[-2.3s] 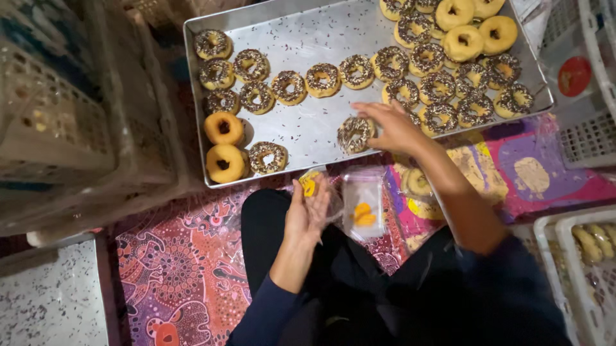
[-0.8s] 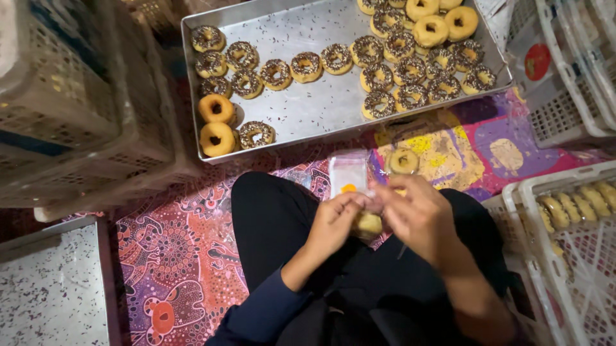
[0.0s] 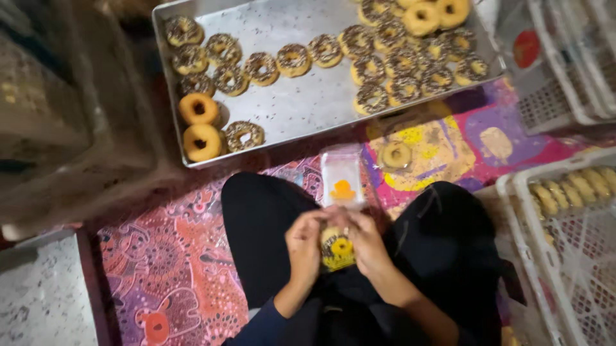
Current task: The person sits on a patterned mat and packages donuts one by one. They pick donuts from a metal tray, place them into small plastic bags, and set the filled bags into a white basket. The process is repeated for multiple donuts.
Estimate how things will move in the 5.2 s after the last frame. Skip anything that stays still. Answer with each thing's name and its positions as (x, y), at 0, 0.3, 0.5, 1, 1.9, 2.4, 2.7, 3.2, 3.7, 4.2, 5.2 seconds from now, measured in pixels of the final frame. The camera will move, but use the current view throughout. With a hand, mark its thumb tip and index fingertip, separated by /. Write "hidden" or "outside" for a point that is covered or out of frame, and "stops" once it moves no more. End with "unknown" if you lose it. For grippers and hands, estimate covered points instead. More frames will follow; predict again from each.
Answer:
chocolate sprinkle donut: (337, 249) (276, 192) (268, 210) (403, 153) (480, 199) (606, 251) (606, 239) stops
bagged donut: (396, 155) (396, 155) (396, 155) (396, 155) (480, 184) (592, 255) (593, 241) stops
chocolate sprinkle donut: (244, 136) (244, 136) (244, 136) (244, 136) (244, 136) (244, 136) (244, 136) (244, 136) (244, 136) (267, 129) (364, 219)
small clear plastic bag: (337, 244) (276, 192) (268, 210) (403, 153) (480, 199) (606, 251) (606, 239) stops
small clear plastic bag: hidden hidden hidden hidden hidden hidden hidden (348, 191) (250, 187) (234, 170) (363, 212)
left hand: (316, 209)/(329, 209) (260, 205)/(260, 202) (255, 224)/(252, 219) (285, 232)/(283, 216) (404, 217)/(409, 224) (271, 211)/(259, 193) (311, 199)/(298, 207) (335, 197)/(328, 163) (223, 167)/(240, 160) (202, 156)/(216, 139) (354, 200)/(353, 190)
right hand: (343, 218)/(336, 215) (300, 190)/(297, 189) (287, 208)/(289, 213) (403, 155)/(409, 151) (483, 203)/(485, 176) (585, 260)/(604, 244) (544, 205)/(548, 188) (329, 176)/(328, 173) (276, 191)/(267, 181) (268, 140)/(265, 80) (372, 188)/(372, 182)

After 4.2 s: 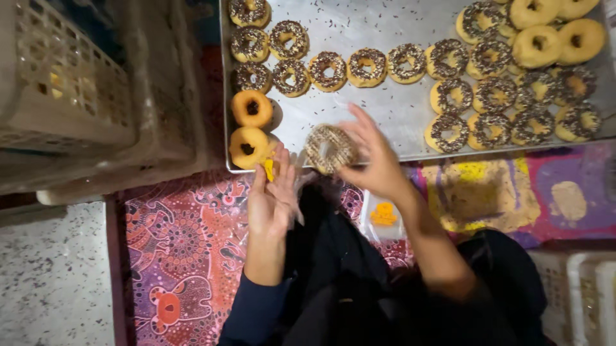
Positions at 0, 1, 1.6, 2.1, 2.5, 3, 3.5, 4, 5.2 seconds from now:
chocolate sprinkle donut: (330, 149) (414, 264) (367, 245) (335, 233) (308, 226) (383, 207) (449, 190) stops
small clear plastic bag: (282, 183) (406, 244) (365, 234) (334, 227) (308, 224) (382, 206) (449, 190) stops
small clear plastic bag: hidden hidden hidden hidden hidden (391, 211) (389, 213) (221, 219) (233, 222)
left hand: (254, 165)/(272, 148) (424, 262)/(423, 249) outside (319, 256)/(322, 249) (299, 257)/(295, 243) (378, 221)/(378, 179) (383, 193)/(365, 168) (189, 210)/(212, 195) (203, 208)/(225, 197)
right hand: (336, 170)/(350, 102) (453, 258)/(453, 251) (451, 331)/(455, 273) (356, 237)/(350, 234) (326, 241)/(329, 232) (416, 194)/(429, 178) (383, 194)/(382, 192) (292, 142)/(298, 132) (258, 142)/(268, 112)

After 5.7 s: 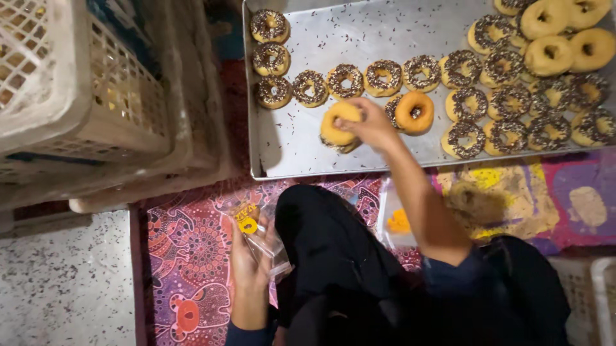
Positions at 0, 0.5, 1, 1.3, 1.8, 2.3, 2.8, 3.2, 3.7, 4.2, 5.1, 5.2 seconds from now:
yellow donut with sprinkle topping: (342, 123) (365, 120) (475, 279) (507, 295) (501, 305) (514, 302) (470, 256) (452, 307) outside (336, 234) (483, 200) (483, 200)
chocolate sprinkle donut: (342, 142) (358, 132) stops
small clear plastic bag: (258, 238) (305, 218) (444, 233) (499, 269) (507, 271) (501, 266) (466, 255) (453, 296) outside (336, 234) (483, 200) (483, 200)
left hand: (230, 222)/(250, 212) (270, 202)/(291, 190) (419, 214)/(439, 205) (505, 262)/(500, 242) (509, 260)/(513, 245) (505, 269)/(508, 254) (478, 279)/(483, 272) (446, 277)/(459, 273) outside (322, 259)/(322, 256) (400, 232)/(399, 188) (397, 232)/(395, 191)
right hand: (332, 123)/(341, 103) (351, 137)/(377, 94) (518, 301)/(482, 236) (546, 310)/(518, 259) (546, 312)/(531, 273) (565, 331)/(533, 274) (500, 292)/(539, 257) (504, 286)/(499, 273) (473, 339)/(473, 285) (360, 243)/(357, 239) (410, 205)/(408, 192) (398, 207)/(397, 199)

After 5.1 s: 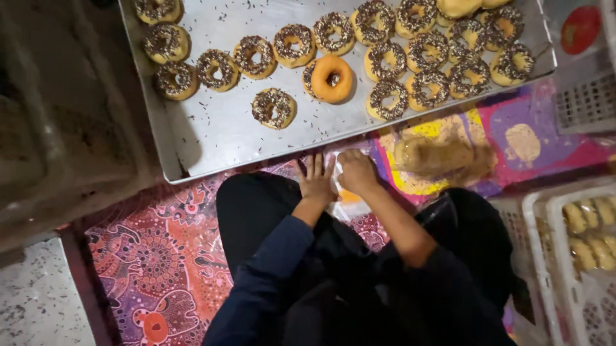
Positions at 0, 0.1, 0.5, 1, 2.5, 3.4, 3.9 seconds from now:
orange donut with sprinkle topping: (332, 79) (332, 79) (332, 79) (363, 111) (374, 205) (375, 295) (338, 286)
small clear plastic bag: (348, 189) (351, 189) (310, 186) (267, 181) (396, 277) outside (350, 318)
left hand: (342, 201)/(333, 157) (340, 200)/(332, 160) (292, 177)/(313, 174) (252, 161)/(279, 142) (383, 238)/(393, 228) (385, 307)/(393, 287) (331, 261)/(349, 254)
right hand: (347, 171)/(344, 159) (336, 176)/(334, 168) (324, 230)/(312, 209) (356, 142)/(378, 87) (414, 253)/(405, 245) (400, 283)/(404, 276) (335, 274)/(337, 267)

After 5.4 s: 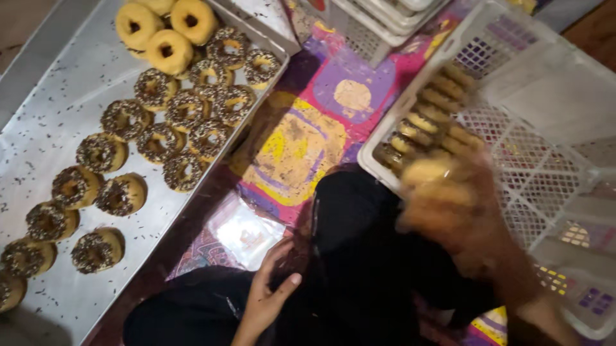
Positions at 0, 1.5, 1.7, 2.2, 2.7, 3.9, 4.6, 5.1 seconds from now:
chocolate sprinkle donut: (97, 251) (97, 251) (97, 251) (168, 269) (204, 268) outside (242, 186) (258, 180)
small clear plastic bag: (245, 231) (119, 344) outside (77, 338) (170, 317) outside (239, 189) (258, 180)
small clear plastic bag: hidden hidden hidden hidden hidden hidden (196, 271) (223, 254)
left hand: (298, 275)/(291, 244) (126, 336)/(130, 309) outside (44, 344)/(61, 305) (164, 312)/(170, 292) outside (203, 305)/(184, 287) (237, 261)/(199, 233)
right hand: (466, 157)/(484, 144) outside (73, 306)/(21, 287) (151, 314)/(124, 245) outside (187, 334)/(185, 335) (242, 201)/(247, 191) (211, 249)/(207, 235)

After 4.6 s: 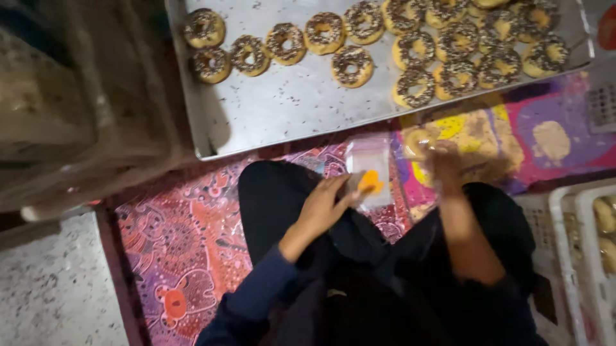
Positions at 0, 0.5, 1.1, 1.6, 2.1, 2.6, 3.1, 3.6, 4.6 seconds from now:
chocolate sprinkle donut: (420, 143) (446, 150) stops
chocolate sprinkle donut: (351, 66) (351, 66) (351, 66) (366, 64) (398, 179) (424, 232) (408, 271) (360, 264) (452, 144)
small clear plastic bag: (420, 143) (446, 150) stops
small clear plastic bag: (369, 173) (376, 179) (372, 172) (309, 139) (390, 173) (436, 240) (425, 277) (364, 264) (452, 144)
left hand: (355, 201)/(345, 176) (365, 193)/(357, 148) (347, 186)/(329, 161) (281, 121)/(301, 109) (387, 160)/(393, 152) (447, 248)/(441, 202) (412, 277)/(419, 270) (348, 236)/(358, 232) (373, 191)/(364, 152)
right hand: (417, 154)/(424, 151) (358, 167)/(359, 155) (370, 205)/(370, 198) (351, 88)/(381, 8) (399, 199)/(468, 155) (456, 215)/(451, 208) (543, 225)/(545, 208) (372, 229)/(362, 227) (410, 145)/(410, 139)

